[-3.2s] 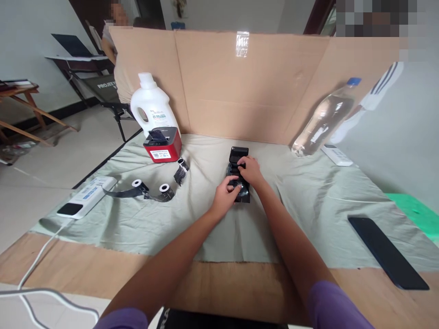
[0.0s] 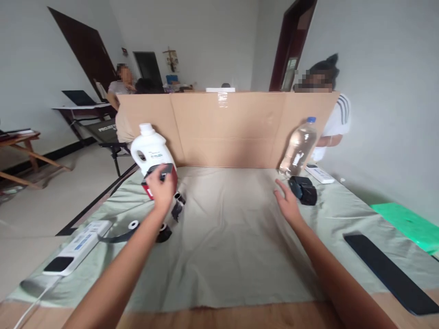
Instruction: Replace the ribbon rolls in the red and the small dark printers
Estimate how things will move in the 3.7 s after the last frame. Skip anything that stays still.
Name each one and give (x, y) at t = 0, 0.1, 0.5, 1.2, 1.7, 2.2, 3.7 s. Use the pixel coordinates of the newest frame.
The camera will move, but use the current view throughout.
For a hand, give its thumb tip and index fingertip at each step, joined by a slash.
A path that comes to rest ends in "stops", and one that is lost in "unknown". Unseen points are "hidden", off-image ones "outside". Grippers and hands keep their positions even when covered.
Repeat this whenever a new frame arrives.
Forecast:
red printer with black lid: (160, 180) (160, 180) (159, 179) (220, 184) (230, 198) (231, 200) (229, 203)
left hand: (170, 175)/(167, 168) (151, 176)/(147, 169) (145, 180)/(151, 183) (203, 193)/(201, 178) (217, 205)/(214, 193) (212, 211)/(215, 200) (214, 208)/(218, 201)
right hand: (274, 187)/(274, 179) (252, 188)/(251, 180) (162, 190)/(166, 181) (223, 202)/(236, 176) (233, 211)/(245, 191) (234, 218)/(246, 196) (244, 206)/(245, 193)

